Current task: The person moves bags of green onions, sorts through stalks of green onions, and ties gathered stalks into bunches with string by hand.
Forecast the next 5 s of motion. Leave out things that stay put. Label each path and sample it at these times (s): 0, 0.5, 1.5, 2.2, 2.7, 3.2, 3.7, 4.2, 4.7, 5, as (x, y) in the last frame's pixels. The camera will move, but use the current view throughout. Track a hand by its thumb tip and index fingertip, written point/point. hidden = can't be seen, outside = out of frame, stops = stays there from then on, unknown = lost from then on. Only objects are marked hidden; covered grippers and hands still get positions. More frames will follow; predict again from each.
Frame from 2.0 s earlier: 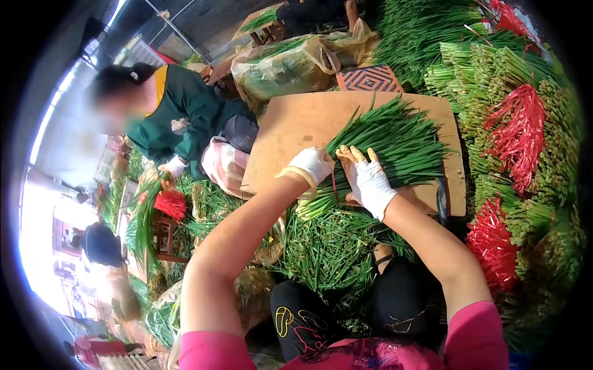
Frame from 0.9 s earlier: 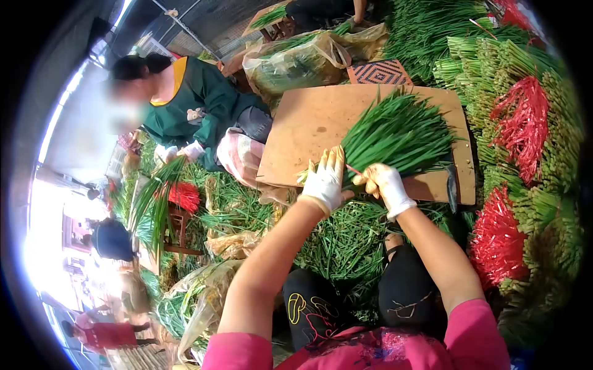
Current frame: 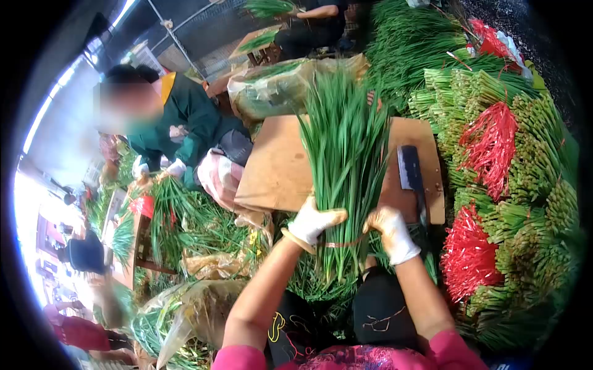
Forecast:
bunch of green onions tied with red string: (345, 180) (338, 133) (336, 172) (328, 176) (331, 178) (332, 179) (336, 182) (331, 175) (337, 183) (339, 183)
left hand: (344, 212)/(332, 188) (335, 188)/(329, 157) (328, 199)/(324, 191) (318, 225)/(315, 228) (314, 254)/(315, 250) (331, 239)/(332, 242) (324, 248)/(325, 233) (303, 239)/(313, 234) (277, 206)/(274, 200) (279, 201)/(275, 201)
right hand: (371, 217)/(370, 220) (364, 177)/(361, 171) (372, 182)/(370, 187) (363, 182)/(360, 187) (354, 181)/(353, 187) (351, 186)/(351, 188) (351, 187)/(352, 192) (333, 182)/(337, 184) (333, 198)/(337, 202) (335, 198)/(337, 202)

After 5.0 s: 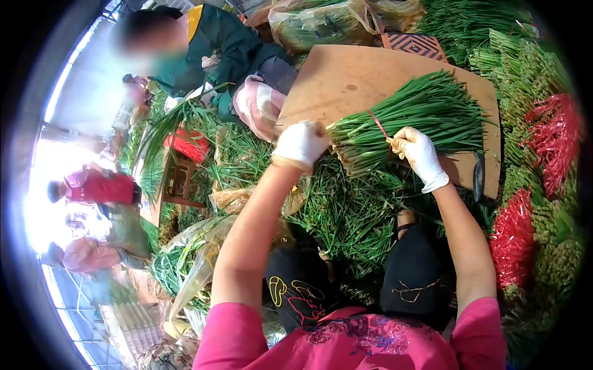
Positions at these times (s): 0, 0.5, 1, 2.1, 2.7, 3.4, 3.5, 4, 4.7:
bunch of green onions tied with red string: (400, 123) (394, 126) (387, 127) (391, 129) (398, 128) (394, 123) (392, 122) (397, 124) (395, 115)
left hand: (327, 134)/(322, 134) (340, 158)/(331, 147) (294, 178)/(294, 177) (349, 160)/(342, 159) (331, 171)/(328, 171) (320, 125)/(314, 113) (321, 121)/(311, 110) (331, 125)/(324, 124) (373, 149)/(363, 102)
right hand: (393, 140)/(395, 145) (394, 138)/(398, 145) (391, 131)/(393, 139) (380, 130)/(385, 136) (375, 131)/(379, 136) (374, 133)/(384, 137) (375, 131)/(384, 137) (378, 133)/(386, 138) (384, 112)/(383, 109)

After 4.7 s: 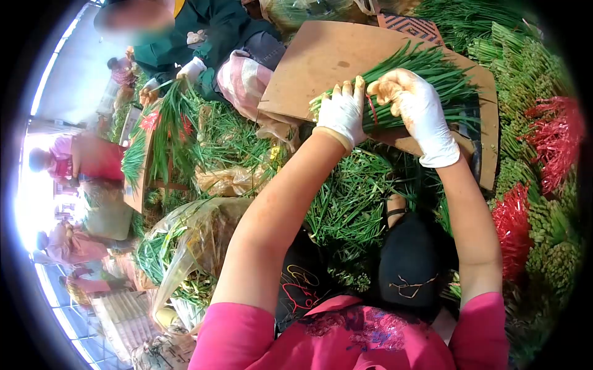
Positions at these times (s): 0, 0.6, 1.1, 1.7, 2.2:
bunch of green onions tied with red string: (394, 94) (390, 92) (381, 95) (398, 103) (415, 119)
left hand: (366, 130)/(358, 78) (363, 131)/(353, 80) (363, 134)/(347, 84) (365, 136)/(361, 91) (393, 119)/(367, 89)
right hand: (384, 89)/(383, 86) (370, 87)/(370, 92) (378, 116)/(384, 126) (387, 111)/(388, 118) (402, 163)/(401, 166)

